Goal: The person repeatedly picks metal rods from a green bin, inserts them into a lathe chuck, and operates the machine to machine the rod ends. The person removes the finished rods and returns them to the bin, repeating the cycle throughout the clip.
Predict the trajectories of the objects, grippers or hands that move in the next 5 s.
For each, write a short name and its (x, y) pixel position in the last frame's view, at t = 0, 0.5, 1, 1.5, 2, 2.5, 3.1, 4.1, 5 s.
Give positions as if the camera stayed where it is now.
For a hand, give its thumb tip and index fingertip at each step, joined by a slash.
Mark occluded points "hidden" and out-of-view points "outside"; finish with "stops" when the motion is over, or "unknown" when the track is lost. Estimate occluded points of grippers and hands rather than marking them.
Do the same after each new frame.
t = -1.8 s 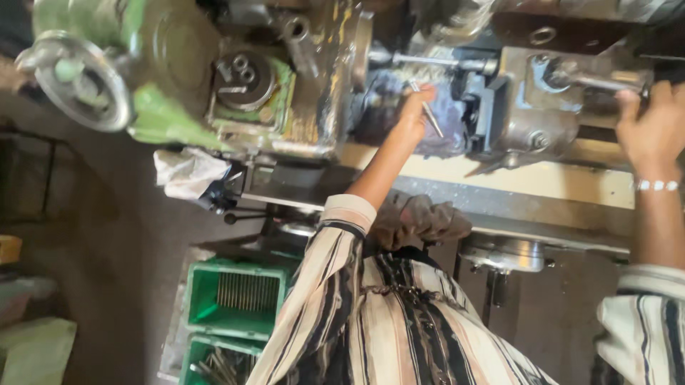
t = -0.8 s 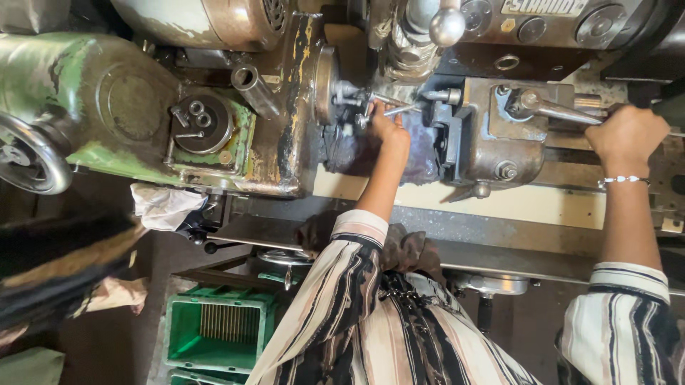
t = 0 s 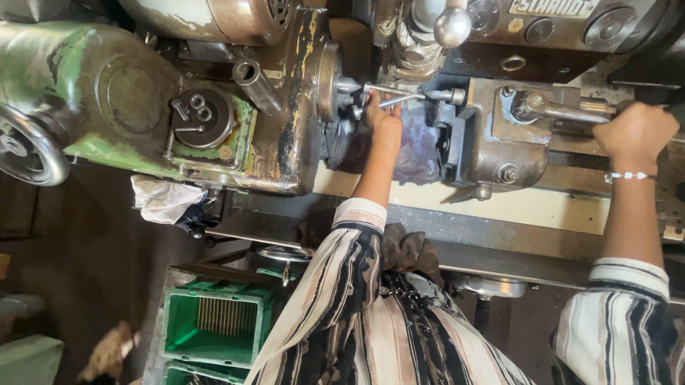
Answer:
steel rod: (397, 101) (392, 100) (390, 101) (389, 99) (389, 107) (368, 132) (255, 297) (237, 362) (278, 318)
metal tailstock lever with black knob: (578, 113) (567, 128) (567, 128) (566, 126) (574, 120) (578, 116) hidden hidden hidden
small metal clamp ring: (358, 111) hidden hidden hidden hidden (353, 111) (251, 300) (234, 378) hidden
left hand: (369, 79)/(367, 82) (368, 83)/(370, 80) (368, 83)/(367, 81) (366, 82)/(370, 79) (356, 86)/(364, 76) (352, 87)/(356, 92) (267, 290)/(263, 289) (260, 337)/(255, 349) (276, 305)/(282, 306)
right hand: (600, 126)/(620, 127) (591, 147)/(611, 151) (592, 148)/(609, 144) (587, 144)/(606, 145) (620, 157)/(650, 159) (486, 256)/(491, 257) (375, 290)/(367, 277) (273, 317)/(275, 327) (275, 299)/(280, 291)

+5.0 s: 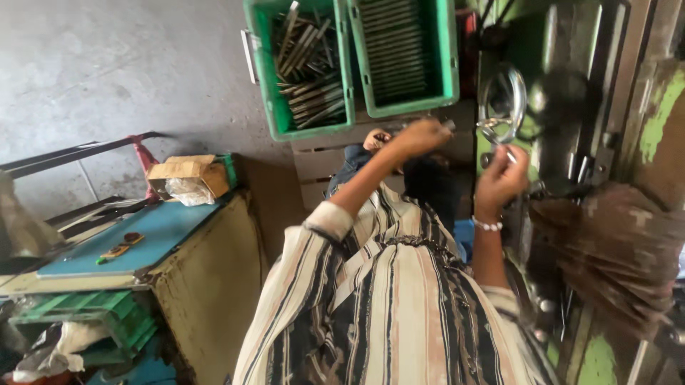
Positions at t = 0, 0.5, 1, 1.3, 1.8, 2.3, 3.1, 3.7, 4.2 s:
steel rod: hidden hidden hidden hidden (313, 68) (518, 177) (462, 207) (526, 231) hidden
small metal clamp ring: hidden hidden hidden hidden hidden (535, 179) (537, 209) (538, 233) hidden
small metal key wrench: (511, 156) hidden hidden hidden (481, 225) (547, 205) hidden hidden hidden
left hand: (449, 122)/(440, 125) (535, 225)/(536, 218) unknown
right hand: (502, 144)/(507, 144) (524, 269)/(529, 274) (507, 255)/(510, 257) (505, 238)/(510, 240) (486, 218)/(489, 218) (552, 207)/(551, 205) (463, 235)/(452, 250) (560, 246)/(531, 249) (458, 232)/(457, 247)

